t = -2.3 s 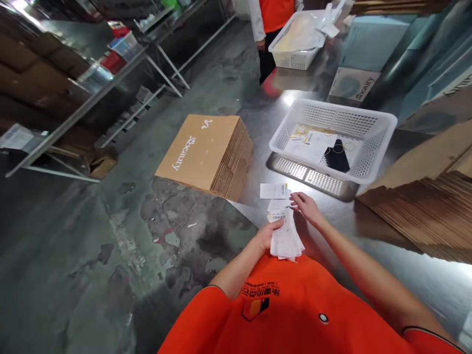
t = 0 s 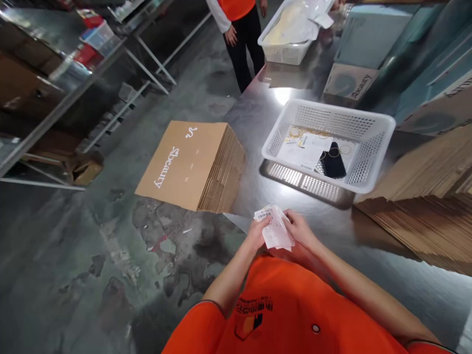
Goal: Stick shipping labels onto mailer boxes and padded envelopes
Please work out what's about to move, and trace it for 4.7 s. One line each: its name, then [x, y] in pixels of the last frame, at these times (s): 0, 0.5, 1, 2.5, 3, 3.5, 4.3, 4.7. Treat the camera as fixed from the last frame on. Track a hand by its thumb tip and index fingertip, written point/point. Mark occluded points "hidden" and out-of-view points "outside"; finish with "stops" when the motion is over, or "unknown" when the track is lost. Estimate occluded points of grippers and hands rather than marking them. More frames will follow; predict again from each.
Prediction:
stack of white shipping labels: [275, 228] [278, 217] [275, 191] hidden [294, 194] [300, 249] [291, 236] [287, 235]
left hand: [272, 217]/[271, 214] [277, 208]/[276, 207] [274, 183]/[274, 184] unknown
right hand: [281, 217]/[281, 221] [285, 191]/[285, 197] [284, 160]/[280, 163] [299, 135]/[296, 137] [301, 194]/[288, 188] [314, 222]/[299, 209] [291, 208]/[290, 218] [284, 225]/[277, 224]

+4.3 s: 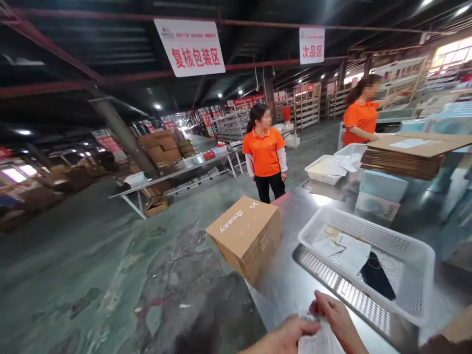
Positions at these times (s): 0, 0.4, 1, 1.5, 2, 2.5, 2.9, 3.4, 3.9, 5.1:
stack of white shipping labels: [317, 336] [312, 334] [297, 325] [304, 284] [304, 281] [306, 278] [305, 273] [307, 274] [312, 268] [298, 353]
loose white shipping labels: [353, 254] [353, 254] [353, 254] [353, 254] [353, 254] [350, 247] [348, 245] [354, 251] [346, 247] hidden
left hand: [320, 327]/[321, 321] [305, 299]/[308, 293] [297, 297]/[309, 296] [300, 256]/[312, 264] [299, 254]/[311, 260] [304, 258]/[320, 269] [303, 255]/[317, 265] [303, 253]/[313, 254] [308, 246]/[317, 252] [293, 290]/[320, 321]
right hand: [318, 288]/[317, 310] [310, 315]/[302, 320] [329, 257]/[321, 248] [322, 260]/[322, 256] [323, 256]/[323, 256] [339, 267]/[327, 259] [346, 254]/[344, 258] [341, 249]/[339, 248] [348, 239]/[348, 250] [314, 301]/[301, 299]

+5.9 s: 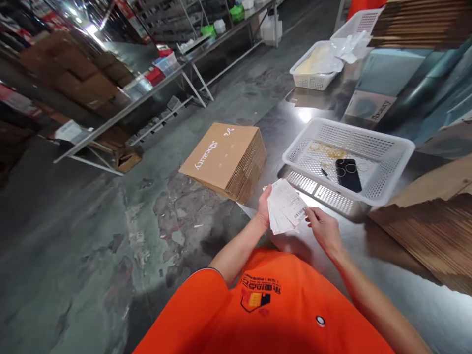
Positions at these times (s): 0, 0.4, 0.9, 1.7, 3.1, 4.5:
stack of white shipping labels: [285, 206] [282, 223] [281, 225] [283, 205] [308, 239] [302, 218]
left hand: [270, 183]/[287, 181] [272, 190]/[299, 199] [279, 201]/[295, 215] [285, 195]/[294, 195] [309, 226]/[306, 224] [301, 206]/[295, 204]
right hand: [304, 208]/[302, 213] [320, 193]/[313, 194] [284, 203]/[278, 202] [342, 170]/[338, 169] [320, 210]/[314, 219] [312, 218]/[310, 227]

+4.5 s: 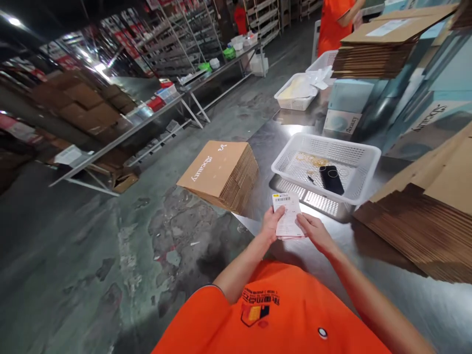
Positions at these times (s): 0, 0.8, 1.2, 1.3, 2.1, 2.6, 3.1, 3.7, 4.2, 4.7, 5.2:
stack of white shipping labels: [288, 216] [292, 215] [293, 217] [293, 218] [295, 219] [299, 227] [298, 222] [298, 233] [295, 247] [291, 239] [294, 246]
left hand: [286, 206]/[282, 206] [277, 205]/[279, 206] [284, 212]/[283, 207] [286, 214]/[285, 209] [283, 219]/[280, 213] [290, 227]/[289, 218] [289, 213]/[286, 213] [294, 227]/[297, 223] [295, 231]/[296, 229] [288, 221]/[288, 222] [296, 226]/[293, 226]
right hand: [294, 214]/[295, 225] [306, 215]/[305, 226] [305, 217]/[304, 229] [303, 217]/[304, 227] [310, 215]/[311, 223] [324, 214]/[324, 215] [323, 214]/[317, 213] [314, 211]/[312, 215] [310, 213]/[299, 216] [299, 233]/[299, 214] [297, 229]/[296, 211]

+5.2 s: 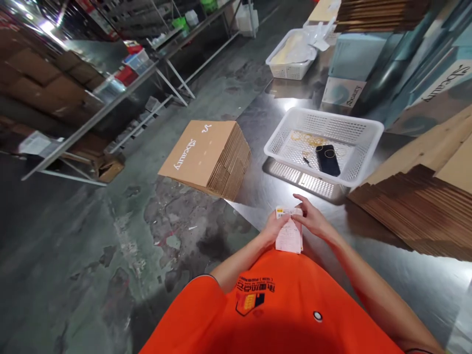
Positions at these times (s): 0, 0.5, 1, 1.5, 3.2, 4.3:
stack of white shipping labels: [289, 231] [296, 220] [296, 207] [283, 180] [301, 139] [301, 139]
black smartphone: [327, 160] [327, 160] [327, 160] [325, 157] [323, 161] [324, 146]
left hand: [291, 213]/[289, 211] [284, 202]/[285, 206] [296, 198]/[294, 196] [277, 167]/[278, 175] [279, 139]/[276, 130] [304, 149]/[293, 133]
right hand: [292, 215]/[291, 196] [299, 208]/[299, 196] [303, 193]/[305, 187] [327, 164]/[329, 161] [321, 172]/[338, 161] [315, 157]/[314, 159]

